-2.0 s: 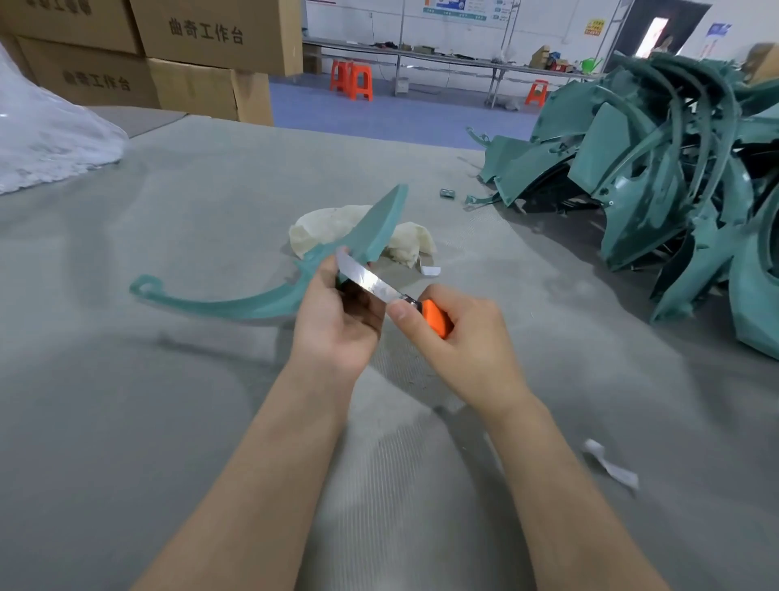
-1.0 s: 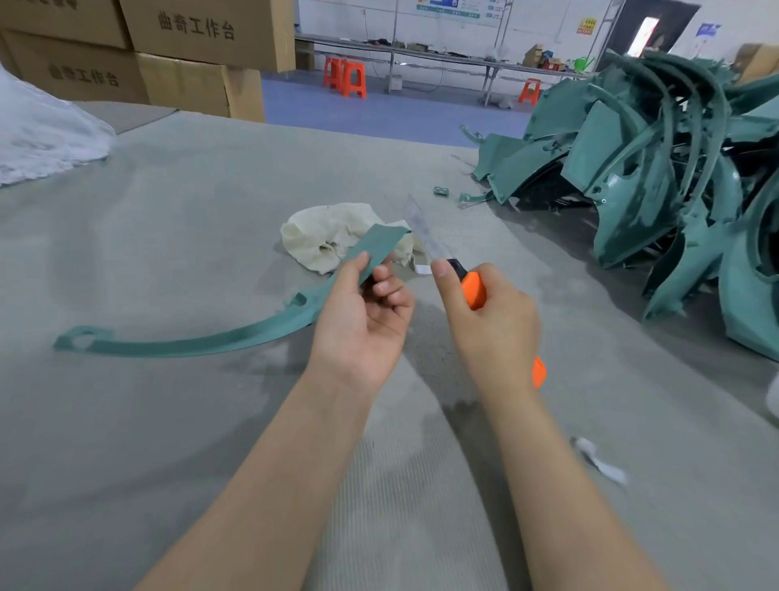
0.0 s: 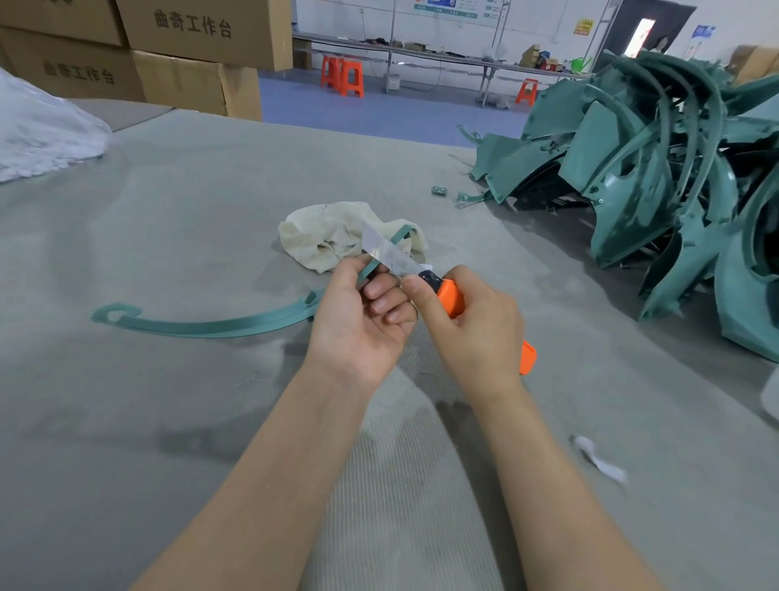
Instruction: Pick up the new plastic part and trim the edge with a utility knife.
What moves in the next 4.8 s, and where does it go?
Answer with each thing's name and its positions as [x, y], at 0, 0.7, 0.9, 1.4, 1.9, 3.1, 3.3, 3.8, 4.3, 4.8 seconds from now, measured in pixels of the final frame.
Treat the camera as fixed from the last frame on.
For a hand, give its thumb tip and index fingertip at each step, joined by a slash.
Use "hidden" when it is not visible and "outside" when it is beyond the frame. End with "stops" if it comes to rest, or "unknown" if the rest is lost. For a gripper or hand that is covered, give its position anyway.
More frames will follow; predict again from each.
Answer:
teal plastic part with a long curved arm: [315, 302] [311, 311] [310, 315] [313, 289] [316, 283] [323, 267] [333, 248] [372, 254] [366, 237] [375, 241]
orange and black utility knife: [452, 299] [451, 296] [461, 291] [493, 282] [447, 300] [494, 283] [502, 270] [484, 271] [434, 306] [468, 286]
left hand: [373, 253]/[370, 274] [378, 256]/[376, 273] [382, 265]/[376, 278] [356, 254]/[357, 269] [362, 255]/[371, 268] [367, 253]/[369, 272] [381, 258]/[375, 279] [414, 248]/[427, 270] [356, 251]/[348, 285] [381, 254]/[371, 285]
right hand: [405, 276]/[453, 315] [408, 273]/[452, 311] [420, 264]/[458, 307] [463, 247]/[498, 304] [405, 275]/[454, 318] [460, 246]/[494, 302] [463, 232]/[457, 275] [431, 254]/[437, 268] [394, 285]/[434, 323] [432, 254]/[470, 308]

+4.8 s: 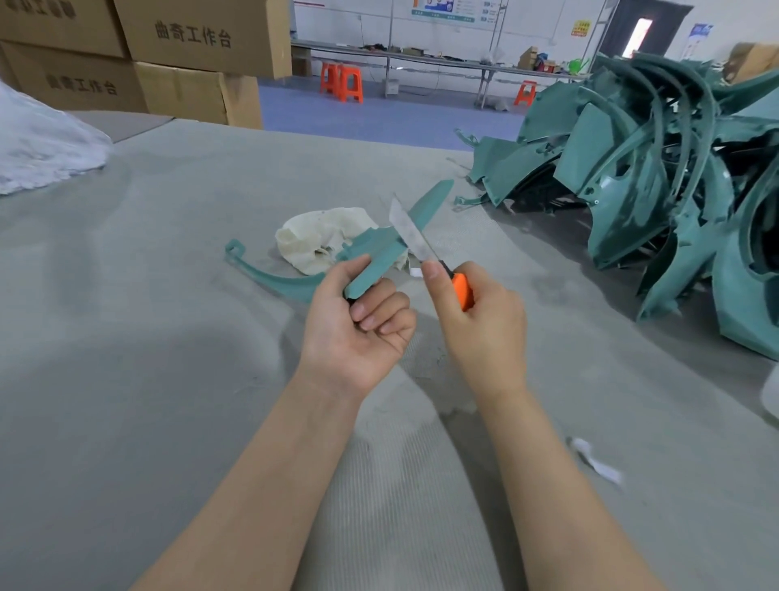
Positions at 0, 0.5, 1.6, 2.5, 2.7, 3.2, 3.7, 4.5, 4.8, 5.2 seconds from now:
teal plastic part with a long curved arm: [368, 247] [390, 258] [328, 225] [370, 223] [364, 221] [373, 224] [391, 235] [368, 233] [371, 234] [380, 236]
orange and black utility knife: [461, 290] [557, 276] [440, 312] [470, 287] [491, 286] [463, 303] [487, 289] [463, 301] [462, 302] [469, 297]
left hand: [375, 260]/[364, 291] [413, 305]/[395, 299] [343, 241]/[346, 233] [379, 244]/[388, 234] [373, 244]/[378, 236] [374, 251]/[384, 245] [389, 261]/[406, 247] [367, 254]/[378, 247] [370, 257]/[382, 250] [376, 258]/[388, 249]
right hand: [424, 259]/[464, 312] [531, 228]/[501, 264] [406, 289]/[432, 328] [437, 259]/[473, 311] [467, 250]/[480, 305] [432, 276]/[449, 322] [453, 257]/[488, 310] [435, 274]/[450, 321] [430, 275]/[448, 321] [437, 269]/[451, 313]

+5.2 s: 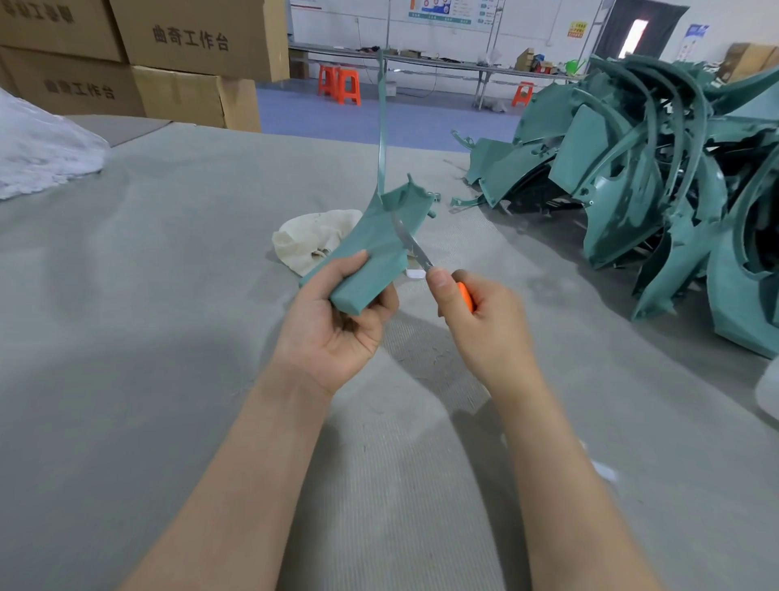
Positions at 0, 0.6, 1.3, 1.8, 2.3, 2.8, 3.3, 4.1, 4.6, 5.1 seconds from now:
teal plastic part with a long curved arm: [375, 238] [387, 244] [370, 231] [397, 248] [354, 229] [363, 223] [366, 217] [367, 227] [347, 221] [347, 220]
orange and black utility knife: [464, 297] [492, 281] [515, 276] [512, 279] [548, 276] [505, 278] [500, 280] [524, 278] [484, 293] [457, 305]
left hand: [372, 260]/[384, 250] [381, 269]/[394, 258] [389, 260]/[388, 238] [398, 283]/[400, 258] [371, 259]/[367, 242] [383, 261]/[379, 239] [383, 254]/[387, 232] [377, 256]/[376, 232] [358, 245]/[358, 235] [359, 250]/[364, 242]
right hand: [432, 271]/[447, 314] [465, 242]/[495, 302] [470, 244]/[466, 253] [473, 254]/[477, 287] [519, 264]/[519, 247] [463, 263]/[457, 252] [452, 265]/[444, 279] [486, 257]/[492, 288] [439, 266]/[466, 308] [424, 276]/[442, 321]

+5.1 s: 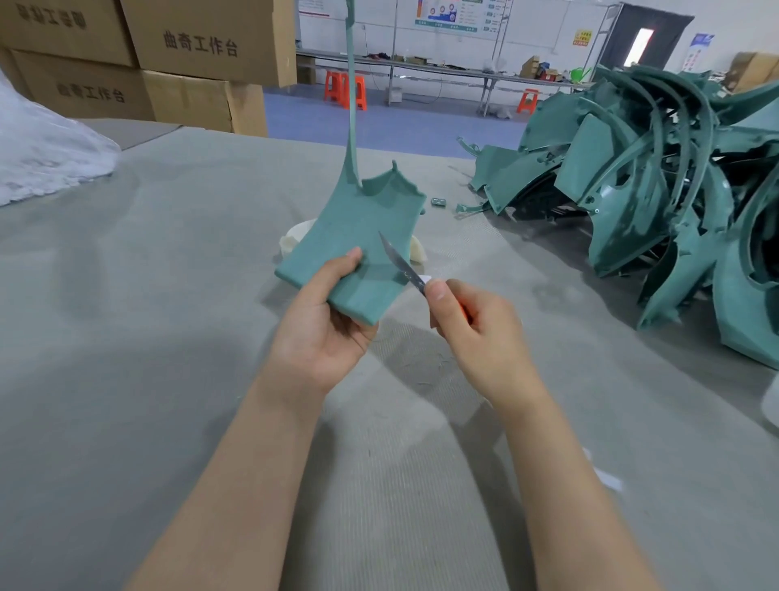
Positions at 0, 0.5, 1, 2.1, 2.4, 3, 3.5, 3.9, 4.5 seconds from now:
teal plastic part with a long curved arm: [355, 227] [371, 236] [380, 245] [361, 235] [382, 245] [382, 247] [375, 236] [368, 240] [359, 244]
orange and black utility knife: [463, 312] [462, 304] [495, 292] [468, 307] [480, 310] [466, 323] [443, 342] [418, 382] [437, 317]
left hand: [366, 256]/[371, 248] [374, 264]/[384, 257] [385, 272]/[393, 263] [349, 260]/[362, 256] [366, 268]/[375, 263] [366, 268]/[377, 265] [363, 267]/[367, 267] [359, 259]/[358, 264] [354, 257]/[367, 258]
right hand: [431, 282]/[447, 327] [435, 273]/[448, 322] [465, 254]/[493, 311] [458, 268]/[438, 285] [477, 258]/[462, 304] [452, 271]/[448, 321] [425, 294]/[429, 349] [383, 337]/[399, 385] [411, 279]/[414, 321]

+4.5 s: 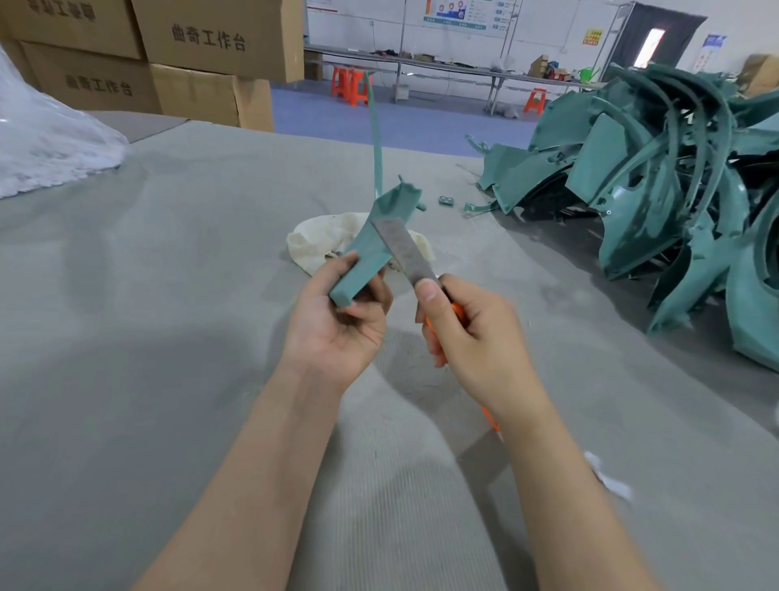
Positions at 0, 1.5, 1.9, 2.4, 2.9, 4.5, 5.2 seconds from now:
teal plastic part with a long curved arm: [369, 241] [371, 231] [395, 253] [401, 271] [387, 290] hidden [354, 267]
orange and black utility knife: [448, 317] [434, 328] [463, 306] [499, 301] [462, 330] [443, 334] [433, 372]
left hand: [363, 255]/[377, 256] [361, 251]/[375, 247] [391, 265]/[405, 262] [367, 277]/[368, 282] [367, 264]/[376, 313] unknown
right hand: [423, 278]/[423, 321] [397, 302]/[411, 344] [411, 294]/[418, 251] [460, 299]/[450, 291] [448, 277]/[406, 282] [430, 280]/[435, 344] [398, 316]/[419, 378]

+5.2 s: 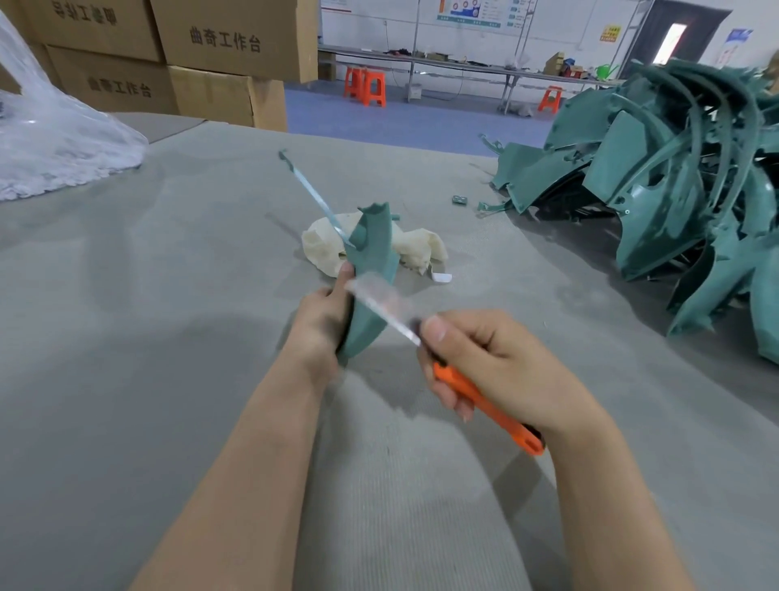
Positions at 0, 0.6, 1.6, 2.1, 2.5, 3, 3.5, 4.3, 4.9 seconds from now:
teal plastic part with a long curved arm: [368, 266] [378, 246] [376, 258] [356, 256] [344, 245] [333, 249] [335, 253] [333, 249] [338, 253]
orange and black utility knife: [448, 370] [510, 306] [439, 319] [446, 326] [496, 298] [461, 295] [457, 307] [469, 311] [473, 309]
left hand: [340, 278]/[359, 296] [370, 260]/[374, 260] [375, 267]/[380, 265] [353, 254]/[364, 246] [379, 248]/[383, 237] [367, 247]/[373, 234] [369, 252]/[379, 239] [367, 250]/[371, 235] [376, 253]/[381, 238]
right hand: [414, 314]/[434, 376] [520, 248]/[490, 289] [415, 290]/[422, 330] [419, 291]/[422, 330] [471, 275]/[467, 282] [444, 279]/[435, 255] [430, 288]/[439, 281] [434, 282]/[441, 296] [435, 280]/[449, 297]

